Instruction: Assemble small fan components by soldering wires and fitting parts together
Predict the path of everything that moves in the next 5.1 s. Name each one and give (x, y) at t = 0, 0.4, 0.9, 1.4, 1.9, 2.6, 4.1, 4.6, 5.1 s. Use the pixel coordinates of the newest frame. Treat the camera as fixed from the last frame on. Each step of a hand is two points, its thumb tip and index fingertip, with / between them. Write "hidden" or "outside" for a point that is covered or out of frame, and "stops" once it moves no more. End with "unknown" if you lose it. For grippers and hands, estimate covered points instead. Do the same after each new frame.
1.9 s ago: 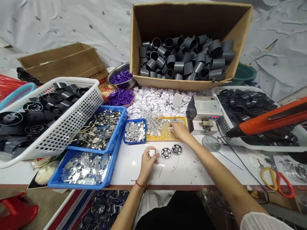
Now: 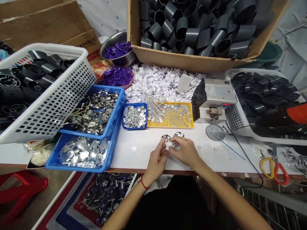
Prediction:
small round fan with white blades and wire: (166, 138) (165, 141) (164, 141) (164, 141) (163, 143) (165, 138) (176, 160) (193, 147) (216, 137)
dark grey plastic cylinder housing: hidden hidden hidden hidden (173, 119) hidden (172, 116) (172, 116) (173, 125)
dark grey plastic cylinder housing: hidden hidden hidden hidden hidden hidden (173, 154) (189, 143) (210, 135)
left hand: (166, 151)/(164, 136) (166, 144)/(162, 131) (165, 143)/(164, 134) (167, 144)/(162, 131) (168, 145)/(162, 135) (172, 136)/(171, 127) (189, 180)/(181, 143) (179, 148)/(184, 126) (175, 126)/(170, 117)
right hand: (171, 145)/(169, 142) (167, 142)/(165, 140) (166, 140)/(165, 142) (242, 40)/(247, 46) (172, 123)/(172, 123) (229, 48)/(226, 44) (176, 166)/(169, 149) (193, 147)/(186, 135) (205, 142)/(200, 125)

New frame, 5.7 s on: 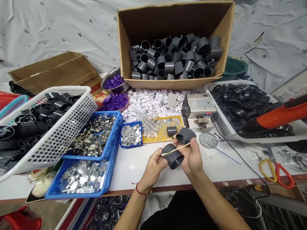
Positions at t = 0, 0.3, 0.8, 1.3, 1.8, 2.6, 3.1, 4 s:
small round fan with white blades and wire: (206, 142) (210, 139) (205, 137) (200, 135) (179, 140) hidden hidden hidden
dark grey plastic cylinder housing: (172, 156) (159, 156) (178, 151) (158, 158) (162, 163) (167, 157) (174, 154) (161, 158)
dark grey plastic cylinder housing: (186, 136) (205, 143) (189, 138) (196, 140) (178, 146) (178, 154) (185, 159) hidden
left hand: (167, 158)/(169, 153) (150, 159)/(159, 143) (166, 152)/(169, 151) (153, 165)/(157, 145) (157, 172)/(161, 146) (168, 161)/(165, 150) (169, 182)/(166, 146) (164, 165)/(155, 157)
right hand: (194, 135)/(183, 128) (204, 147)/(204, 128) (188, 145)/(184, 133) (199, 143)/(194, 129) (170, 150)/(175, 137) (181, 152)/(177, 146) (183, 144)/(171, 152) (162, 146)/(164, 151)

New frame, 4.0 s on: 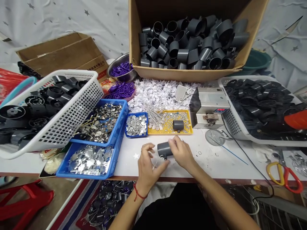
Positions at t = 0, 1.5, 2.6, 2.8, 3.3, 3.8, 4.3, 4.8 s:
small round fan with white blades and wire: hidden hidden (203, 149) (207, 144) (213, 130) (194, 130) (196, 136) (198, 136)
dark grey plastic cylinder housing: (178, 125) (178, 125) (179, 123) (177, 124) (172, 142) (173, 141) (175, 142) (177, 143)
dark grey plastic cylinder housing: hidden hidden (199, 149) (201, 144) (209, 135) (193, 133) (196, 138) (197, 138)
left hand: (167, 157)/(159, 148) (183, 153)/(185, 144) (176, 128)/(174, 116) (176, 131)/(173, 121) (180, 148)/(170, 135) (179, 147)/(170, 136) (181, 147)/(170, 134) (183, 150)/(171, 135)
right hand: (167, 138)/(167, 143) (178, 153)/(175, 148) (204, 150)/(200, 141) (200, 148)/(200, 137) (199, 136)/(199, 125) (183, 133)/(189, 131) (186, 140)/(197, 127) (185, 146)/(197, 127)

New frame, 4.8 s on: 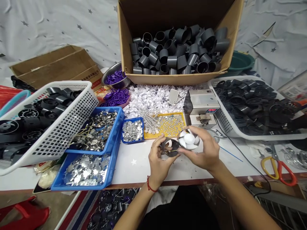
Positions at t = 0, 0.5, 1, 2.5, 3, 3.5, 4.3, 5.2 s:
small round fan with white blades and wire: (189, 139) (183, 134) (180, 152) hidden hidden hidden hidden (170, 147)
dark grey plastic cylinder housing: (170, 147) (172, 150) (170, 149) (174, 158) (177, 159) (177, 157) hidden hidden
dark grey plastic cylinder housing: (188, 141) (183, 136) (178, 149) hidden hidden hidden hidden hidden
left hand: (178, 153)/(165, 139) (181, 158)/(168, 142) (177, 156)/(169, 140) (186, 167)/(176, 144) (188, 162)/(182, 153) (188, 162)/(175, 151) (172, 152)/(175, 143) (190, 147)/(192, 142)
right hand: (178, 149)/(186, 130) (178, 143)/(181, 124) (174, 156)/(182, 139) (174, 147)/(174, 161) unknown

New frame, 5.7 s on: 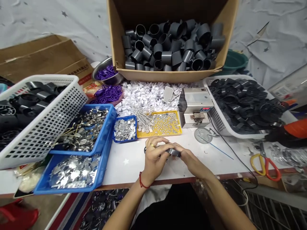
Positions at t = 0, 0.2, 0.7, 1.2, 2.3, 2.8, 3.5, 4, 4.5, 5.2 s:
small round fan with white blades and wire: (161, 150) (161, 151) hidden hidden (170, 151) hidden hidden hidden (170, 154) (166, 156)
round black plastic cap: (175, 152) (178, 148) (171, 152) (170, 153) (188, 143) (166, 159) (157, 156) (157, 156) (156, 156) hidden
left hand: (168, 147)/(174, 146) (168, 154)/(166, 140) (172, 158)/(169, 146) (171, 157)/(168, 148) (168, 156)/(171, 147) (162, 166)/(164, 165) (160, 161)/(154, 146) (164, 160)/(154, 146) (160, 163)/(155, 152) (96, 170)/(97, 169)
right hand: (179, 152)/(164, 147) (179, 152)/(173, 143) (172, 159)/(171, 145) (167, 158)/(169, 145) (199, 134)/(189, 137) (168, 168)/(167, 148) (157, 161)/(155, 150) (159, 160)/(154, 151) (168, 161)/(170, 147) (181, 167)/(178, 149)

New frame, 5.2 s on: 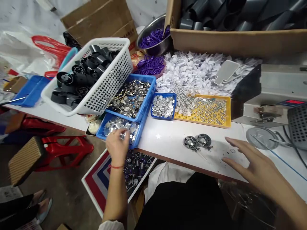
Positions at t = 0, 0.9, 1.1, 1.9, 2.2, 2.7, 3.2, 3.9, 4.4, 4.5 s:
star-shaped silver metal plate: hidden hidden hidden (125, 132) (170, 140) (201, 146) (189, 140) (188, 142) stops
star-shaped silver metal plate: hidden hidden hidden hidden hidden hidden hidden hidden (168, 143) (183, 147)
left hand: (135, 130)/(134, 129) (135, 129)/(131, 127) (134, 130)/(131, 128) (127, 130)/(126, 123) (170, 144)/(165, 121) (184, 151)/(181, 128) (189, 145)/(185, 133) (128, 132)/(122, 136) (172, 147)/(167, 143) (186, 150)/(184, 145)
right hand: (221, 156)/(222, 137) (196, 159)/(192, 150) (196, 159)/(191, 152) (183, 159)/(178, 149) (172, 151)/(172, 135) (198, 151)/(196, 146) (191, 141)/(190, 139) (188, 144)/(189, 143) (187, 160)/(186, 140) (188, 156)/(185, 139)

